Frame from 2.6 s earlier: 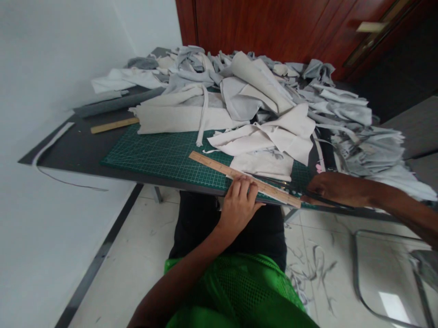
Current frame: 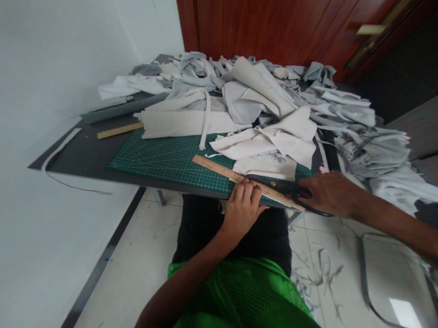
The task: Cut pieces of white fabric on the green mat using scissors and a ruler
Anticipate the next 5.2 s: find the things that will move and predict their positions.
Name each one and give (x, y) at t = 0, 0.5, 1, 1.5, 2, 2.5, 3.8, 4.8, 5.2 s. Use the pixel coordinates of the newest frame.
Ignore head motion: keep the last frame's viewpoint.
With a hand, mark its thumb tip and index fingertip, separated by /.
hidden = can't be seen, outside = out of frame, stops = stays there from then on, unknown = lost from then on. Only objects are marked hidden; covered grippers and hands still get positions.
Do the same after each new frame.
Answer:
black scissors: (293, 190) (291, 190) (292, 191) (293, 189) (296, 193) (290, 189) (343, 169) stops
wooden ruler: (248, 183) (248, 183) (248, 183) (249, 184) (249, 184) (249, 183) (248, 183) (244, 180) (240, 168)
narrow white fabric strip: (264, 196) (264, 196) (265, 196) (265, 197) (266, 197) (266, 197) (265, 196) (260, 188) (260, 172)
left hand: (266, 207)/(257, 188) (266, 206)/(257, 187) (267, 207)/(257, 188) (267, 207)/(257, 188) (266, 208)/(257, 188) (266, 207)/(257, 188) (258, 203)/(257, 189) (217, 176)/(218, 168) (214, 159)/(214, 163)

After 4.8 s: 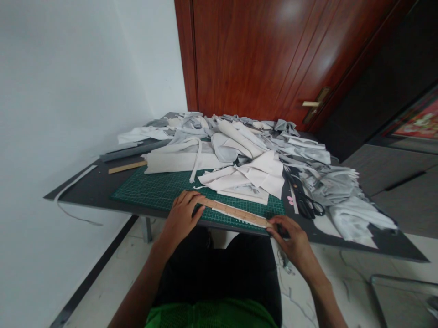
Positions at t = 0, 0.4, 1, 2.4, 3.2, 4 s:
wooden ruler: (226, 210) (223, 199) (225, 202) (238, 194) stops
narrow white fabric strip: (239, 217) (239, 202) (241, 206) (246, 197) (252, 200) (253, 199)
left hand: (203, 205)/(205, 199) (202, 191)/(202, 195) (209, 196)/(209, 190) (203, 196)/(206, 199) (204, 197)/(206, 200) (204, 196)/(203, 201)
right hand: (268, 228)/(269, 224) (270, 208)/(267, 207) (264, 214)/(261, 208) unknown

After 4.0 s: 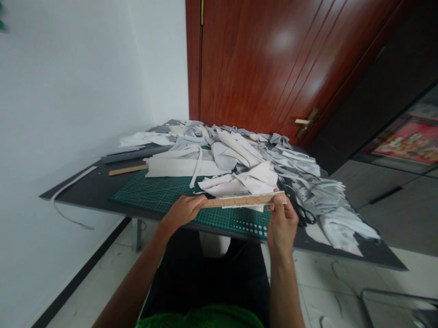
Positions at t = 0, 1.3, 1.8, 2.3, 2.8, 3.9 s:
wooden ruler: (237, 200) (239, 202) (238, 203) (241, 199) (241, 163) (252, 178)
narrow white fabric strip: (252, 205) (252, 207) (253, 208) (254, 199) (251, 145) (260, 157)
left hand: (205, 201)/(203, 206) (204, 202)/(205, 206) (205, 202)/(206, 206) (205, 202)/(209, 200) (228, 201)/(226, 203) (254, 223)/(259, 218)
right hand: (277, 197)/(273, 193) (284, 198)/(281, 195) (283, 198)/(279, 200) (275, 201)/(274, 193) (228, 220)/(229, 203) (250, 229)/(236, 228)

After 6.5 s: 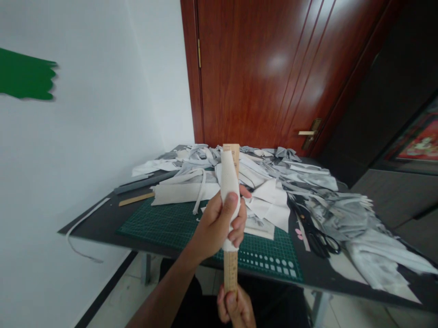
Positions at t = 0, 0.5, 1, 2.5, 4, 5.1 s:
wooden ruler: (231, 223) hidden hidden (245, 212) (225, 234) (251, 216)
narrow white fabric strip: (230, 196) (203, 179) hidden hidden hidden hidden
left hand: (238, 193)/(249, 196) (215, 170)/(221, 164) (189, 188)/(189, 171) (209, 220)/(210, 206) (209, 216)/(212, 224) (218, 195)/(227, 197)

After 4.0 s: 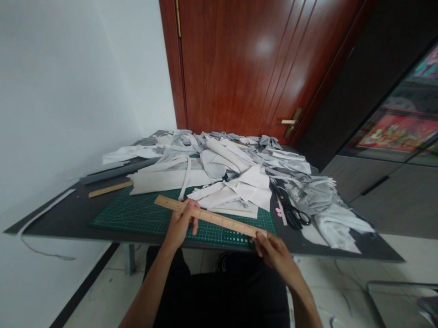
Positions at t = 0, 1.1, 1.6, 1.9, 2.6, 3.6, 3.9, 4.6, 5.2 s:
wooden ruler: (211, 218) (236, 200) (230, 205) (229, 207) (233, 226) (252, 224) (247, 224) (246, 227) (246, 217)
left hand: (194, 202)/(198, 210) (204, 181)/(212, 184) (203, 184)/(215, 194) (205, 198)/(213, 195) (211, 202)/(216, 203) (211, 195)/(212, 203) (219, 203)/(218, 207) (221, 217)/(229, 217) (222, 205)/(222, 206)
right hand: (257, 233)/(255, 247) (277, 205)/(273, 208) (250, 208)/(246, 209) (234, 206)/(230, 208) (240, 222)/(233, 224) (259, 224)/(251, 220) (248, 222)/(242, 220) (243, 210)/(239, 210) (245, 214)/(242, 210)

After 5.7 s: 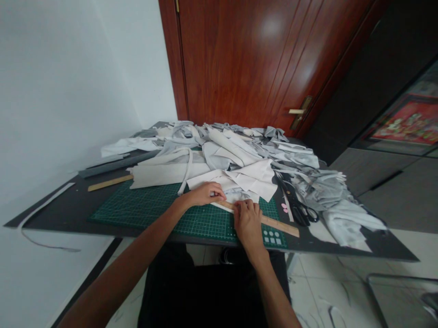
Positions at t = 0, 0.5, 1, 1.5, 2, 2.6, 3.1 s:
wooden ruler: (255, 216) (253, 219) (248, 223) (250, 228) (251, 229) (254, 232) (254, 233)
white fabric piece with gray marks: (237, 197) (235, 197) (234, 201) (234, 203) (235, 203) (236, 204) (237, 208)
left hand: (226, 199)/(225, 201) (224, 198)/(226, 197) (224, 195)/(227, 193) (224, 196)/(227, 194) (224, 201)/(227, 200) (222, 208)/(222, 209) (216, 213)/(226, 213)
right hand: (237, 206)/(235, 205) (234, 206)/(230, 206) (233, 211)/(227, 209) (232, 216)/(226, 214) (234, 215)/(230, 214) (240, 220)/(236, 215) (245, 228)/(241, 220)

